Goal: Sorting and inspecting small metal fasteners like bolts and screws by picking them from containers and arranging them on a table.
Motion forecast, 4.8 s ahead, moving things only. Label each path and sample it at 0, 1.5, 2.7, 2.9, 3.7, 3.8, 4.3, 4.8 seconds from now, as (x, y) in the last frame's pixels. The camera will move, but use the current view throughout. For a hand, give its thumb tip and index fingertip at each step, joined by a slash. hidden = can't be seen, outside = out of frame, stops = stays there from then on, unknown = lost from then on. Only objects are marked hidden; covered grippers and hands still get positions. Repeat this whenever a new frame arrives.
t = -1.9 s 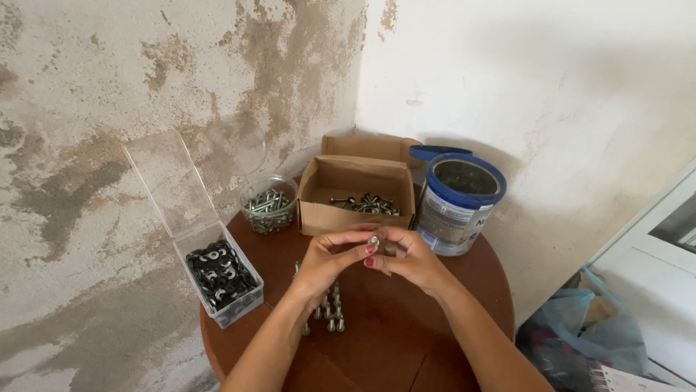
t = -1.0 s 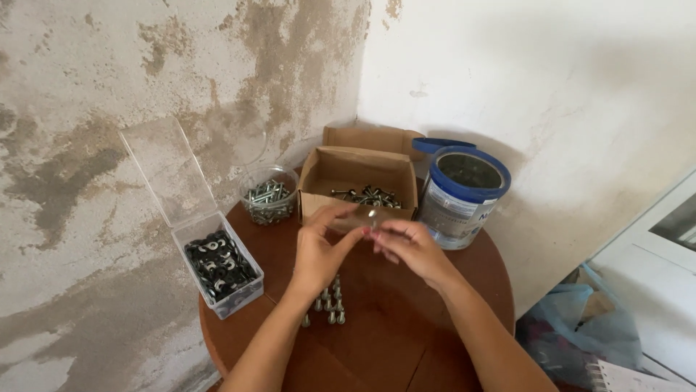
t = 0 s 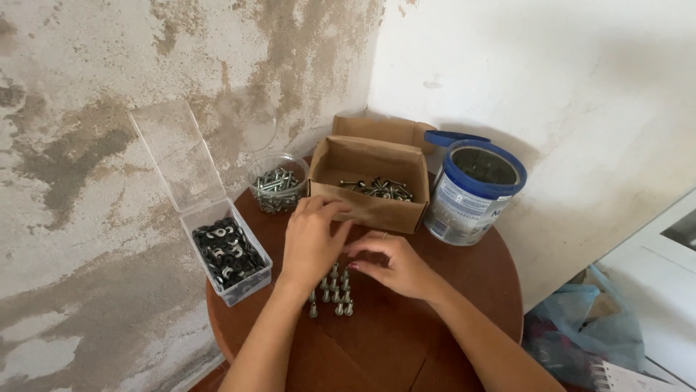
silver hex-head screw: hidden (354, 264) (367, 240) (366, 240) (371, 228) (376, 223) stops
black and silver sealing washer: hidden hidden hidden hidden (343, 203) (365, 200) (368, 214) (370, 221)
left hand: (350, 221)/(349, 211) (325, 214)/(328, 201) (235, 245)/(237, 239) (239, 246)/(242, 241) (340, 214)/(343, 199) (361, 208)/(366, 194) (363, 219)/(364, 211) (372, 231)/(370, 218)
right hand: (352, 267)/(343, 254) (352, 273)/(346, 266) (367, 245)/(360, 238) (367, 246)/(360, 239) (370, 236)/(366, 230) (375, 231)/(373, 224) (379, 225)/(375, 216) (388, 219)/(392, 218)

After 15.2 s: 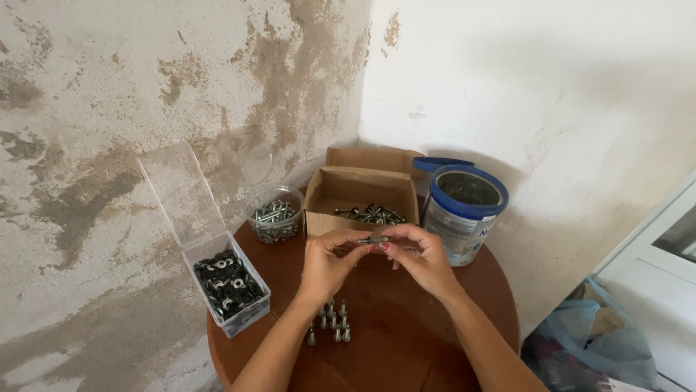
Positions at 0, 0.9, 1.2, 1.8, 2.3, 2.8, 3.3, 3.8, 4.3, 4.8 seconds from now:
right hand: (385, 245)/(383, 234) (387, 237)/(381, 249) (383, 247)/(383, 234) (387, 240)/(382, 253) (388, 243)/(382, 236) (388, 243)/(380, 247) (388, 237)/(382, 255) (384, 247)/(380, 241) (387, 239)/(384, 261) (384, 245)/(381, 237)

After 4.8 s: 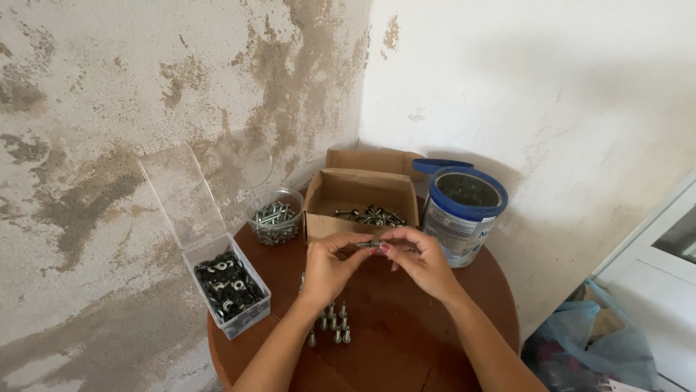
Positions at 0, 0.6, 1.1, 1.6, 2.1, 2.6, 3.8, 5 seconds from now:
right hand: (384, 247)/(381, 239) (387, 241)/(383, 261) (385, 244)/(379, 242) (385, 244)/(379, 244) (388, 239)/(383, 261) (383, 250)/(380, 239) (385, 250)/(383, 241) (384, 247)/(379, 249)

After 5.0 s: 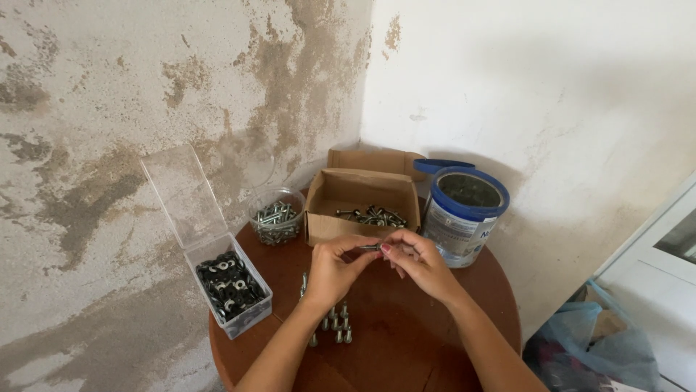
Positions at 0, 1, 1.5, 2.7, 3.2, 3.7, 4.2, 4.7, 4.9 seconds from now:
right hand: (385, 247)/(380, 249) (392, 239)/(389, 256) (383, 254)/(371, 256) (381, 256)/(377, 258) (378, 262)/(372, 262) (378, 260)/(378, 263) (379, 257)/(372, 258) (378, 259)/(380, 260) (378, 264)/(382, 259)

